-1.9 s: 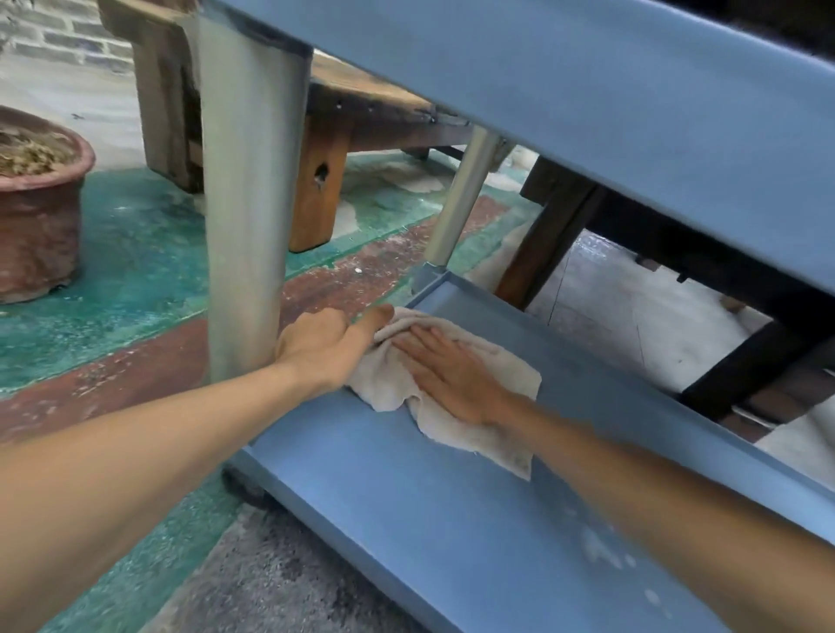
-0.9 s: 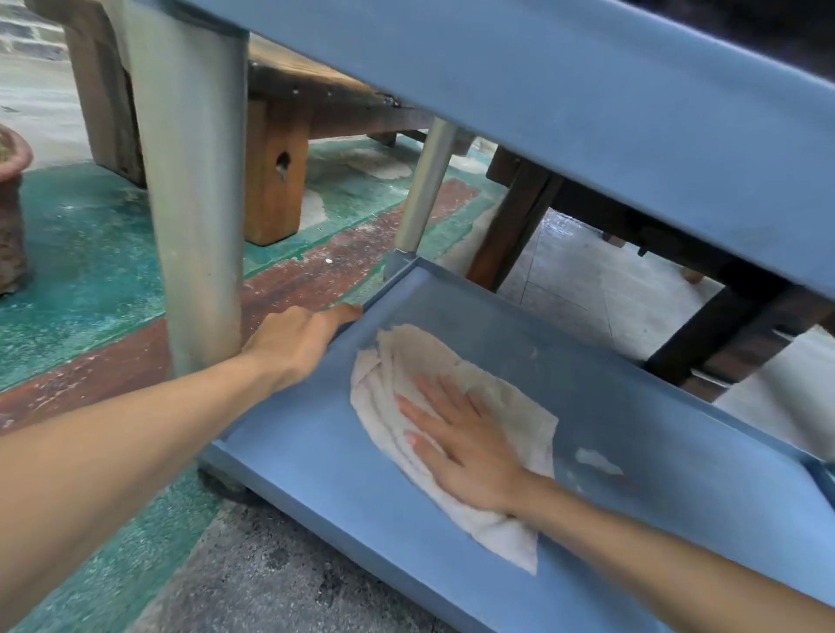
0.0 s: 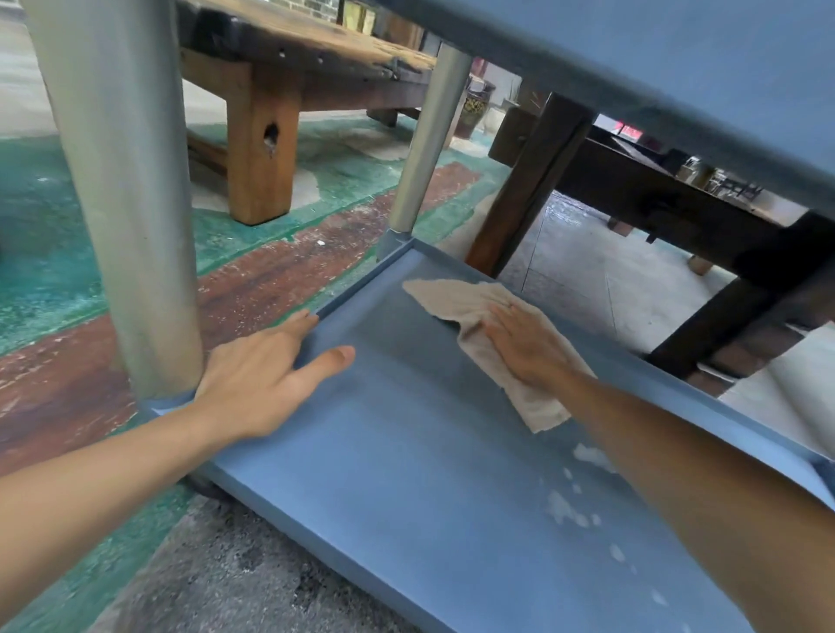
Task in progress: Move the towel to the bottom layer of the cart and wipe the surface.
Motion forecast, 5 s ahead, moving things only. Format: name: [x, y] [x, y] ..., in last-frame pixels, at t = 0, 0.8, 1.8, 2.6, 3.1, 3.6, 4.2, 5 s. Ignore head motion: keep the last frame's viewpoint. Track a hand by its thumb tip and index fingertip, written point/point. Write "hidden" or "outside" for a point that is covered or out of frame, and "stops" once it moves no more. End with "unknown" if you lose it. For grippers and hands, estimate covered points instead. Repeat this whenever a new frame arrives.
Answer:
white towel: [509, 342] [647, 432] [595, 505] outside [403, 477] [365, 445] outside outside
left hand: [346, 353]/[317, 306] [365, 382]/[326, 311] [485, 453]/[459, 402] [334, 337]/[280, 330] unknown
right hand: [490, 319]/[490, 304] [615, 402]/[624, 382] [547, 491]/[540, 442] outside/[674, 618] [321, 500]/[303, 452] [274, 461]/[274, 406] outside/[730, 613] outside

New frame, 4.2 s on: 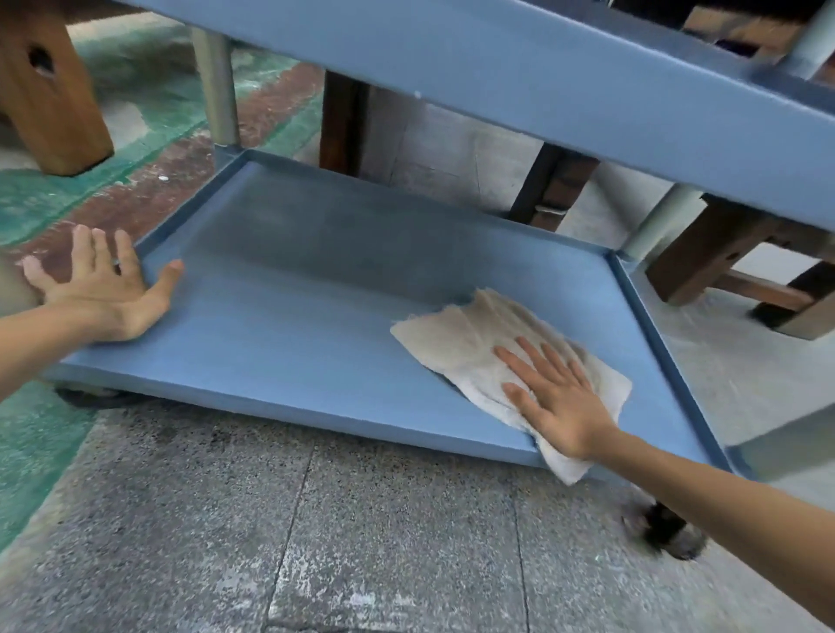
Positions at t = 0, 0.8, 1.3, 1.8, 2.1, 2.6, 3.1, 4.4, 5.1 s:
white towel: [515, 369] [620, 395] [590, 304] [499, 260] [452, 301] [599, 330] [516, 253] [586, 349] [313, 318]
left hand: [183, 268]/[115, 244] [494, 374]/[486, 332] [488, 390]/[487, 336] [491, 389]/[492, 335] [482, 378]/[485, 360] [399, 335]/[390, 328] [229, 266]/[213, 239] [222, 266]/[200, 245] [132, 165]/[165, 194]
right hand: [509, 386]/[499, 348] [588, 402]/[590, 373] [572, 286]/[581, 275] [467, 252]/[461, 239] [437, 316]/[410, 311] [578, 320]/[579, 304] [480, 235]/[494, 228] [564, 342]/[566, 329] [272, 355]/[241, 342]

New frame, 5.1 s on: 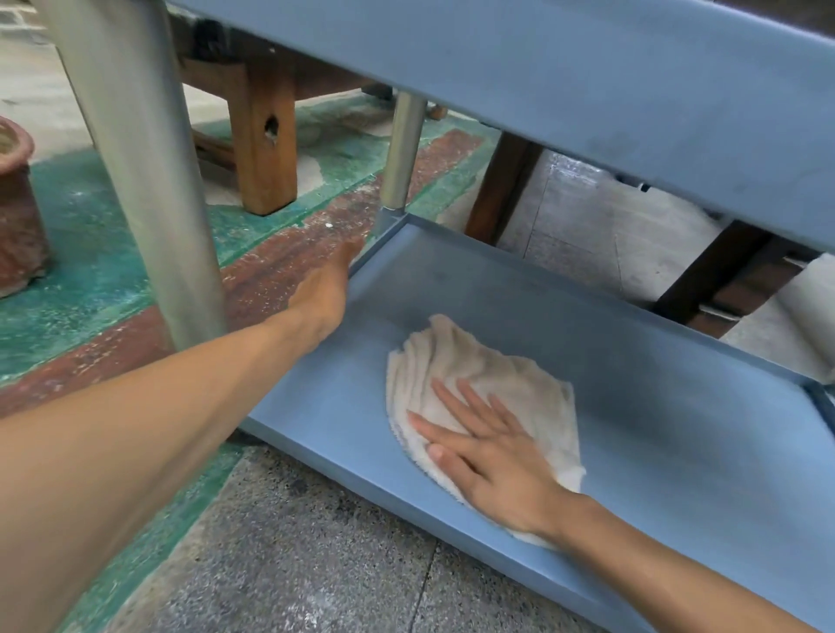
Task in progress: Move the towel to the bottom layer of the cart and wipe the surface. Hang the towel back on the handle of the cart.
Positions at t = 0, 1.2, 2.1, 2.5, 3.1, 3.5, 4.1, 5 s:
white towel: [483, 415] [536, 353] [763, 398] [536, 403] [494, 496] [406, 515] hidden hidden
left hand: [350, 234]/[355, 256] [522, 356]/[485, 308] [513, 369]/[480, 322] [519, 352]/[483, 312] [463, 451]/[479, 430] [342, 480]/[315, 419] unknown
right hand: [434, 447]/[404, 423] [538, 361]/[523, 336] [718, 374]/[727, 358] [489, 433]/[467, 399] [533, 465]/[493, 422] [491, 470]/[518, 449] unknown

